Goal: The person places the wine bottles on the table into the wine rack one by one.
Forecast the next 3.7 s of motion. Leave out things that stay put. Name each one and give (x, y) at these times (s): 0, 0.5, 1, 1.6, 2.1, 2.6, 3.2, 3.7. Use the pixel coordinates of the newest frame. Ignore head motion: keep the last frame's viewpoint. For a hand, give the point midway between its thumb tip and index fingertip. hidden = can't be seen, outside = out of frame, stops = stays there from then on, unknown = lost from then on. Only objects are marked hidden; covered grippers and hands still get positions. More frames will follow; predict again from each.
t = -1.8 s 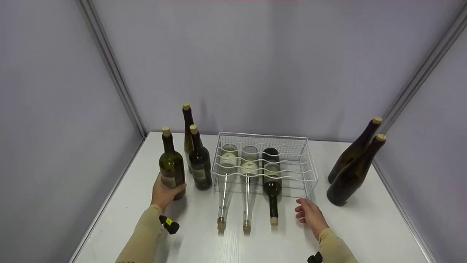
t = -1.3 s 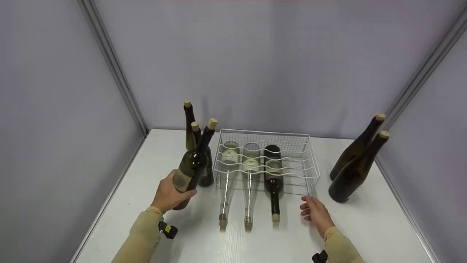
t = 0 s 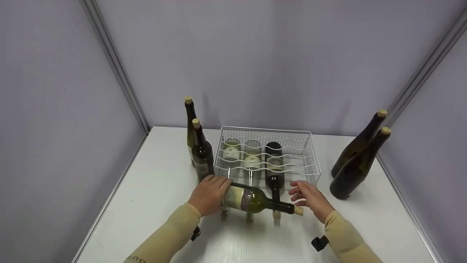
dark green wine bottle with cream label: (251, 200) (255, 202) (257, 202) (258, 202) (267, 202) (295, 203) (312, 205) (317, 208)
left hand: (229, 192) (235, 186) (240, 187) (241, 190) (238, 189) (235, 171) (242, 170) (241, 170)
right hand: (291, 185) (277, 200) (273, 212) (278, 216) (292, 217) (321, 223) (342, 230) (342, 231)

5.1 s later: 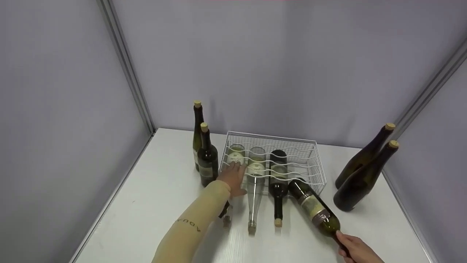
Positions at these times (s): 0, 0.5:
dark green wine bottle with cream label: (318, 212) (313, 202)
right hand: (334, 238) (324, 228)

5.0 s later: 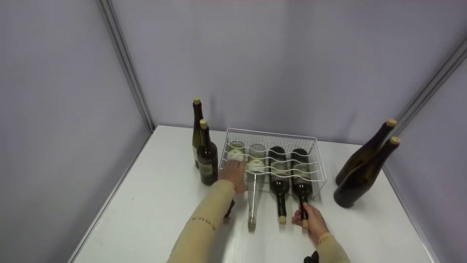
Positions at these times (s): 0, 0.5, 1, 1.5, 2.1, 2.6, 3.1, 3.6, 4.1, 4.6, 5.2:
left hand: (245, 173) (245, 173) (245, 173) (245, 174) (244, 173) (223, 188) (203, 195) (202, 196) (202, 198) stops
right hand: (301, 205) (303, 203) (302, 203) (301, 204) (311, 206) (346, 203) (365, 194) (361, 186) (354, 184) stops

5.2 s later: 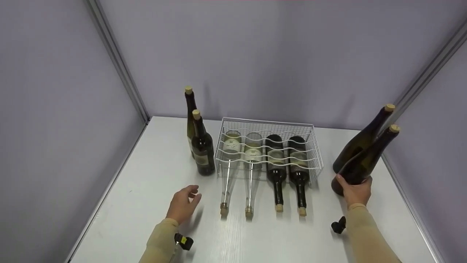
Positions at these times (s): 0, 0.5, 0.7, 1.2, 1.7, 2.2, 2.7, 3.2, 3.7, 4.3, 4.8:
tall tapered brown wine bottle with white label: (363, 164) (364, 166) (366, 166) (363, 165) (358, 164) (345, 160) (323, 159) (293, 171) (276, 185) (271, 196) (271, 198)
left hand: (199, 191) (199, 192) (199, 192) (199, 191) (199, 191) (200, 188) (215, 180) (234, 177) (255, 180) (254, 196) (249, 205)
right hand: (350, 174) (351, 176) (353, 175) (355, 175) (353, 175) (343, 174) (331, 174) (311, 178) (297, 186) (293, 196) (290, 198)

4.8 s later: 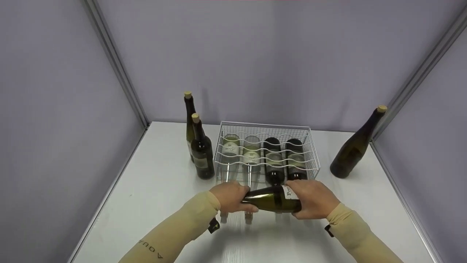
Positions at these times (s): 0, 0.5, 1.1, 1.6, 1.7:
tall tapered brown wine bottle with white label: (269, 199) (267, 198) (262, 188) (252, 165) (249, 162)
left hand: (248, 206) (246, 205) (240, 197) (227, 183) (226, 181)
right hand: (288, 198) (284, 198) (283, 182) (307, 152) (308, 150)

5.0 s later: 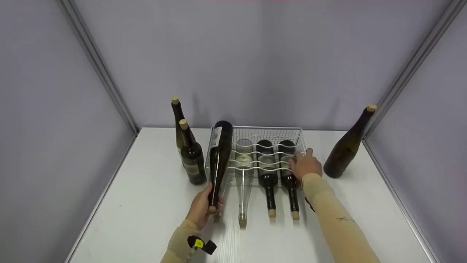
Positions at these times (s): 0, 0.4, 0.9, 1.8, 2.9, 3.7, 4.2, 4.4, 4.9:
left hand: (214, 188) (215, 189) (216, 189) (216, 189) (217, 188) (198, 190) (183, 191) (181, 190) (175, 191)
right hand: (292, 156) (292, 155) (292, 155) (292, 155) (292, 155) (298, 150) (345, 155) (354, 154) (349, 147)

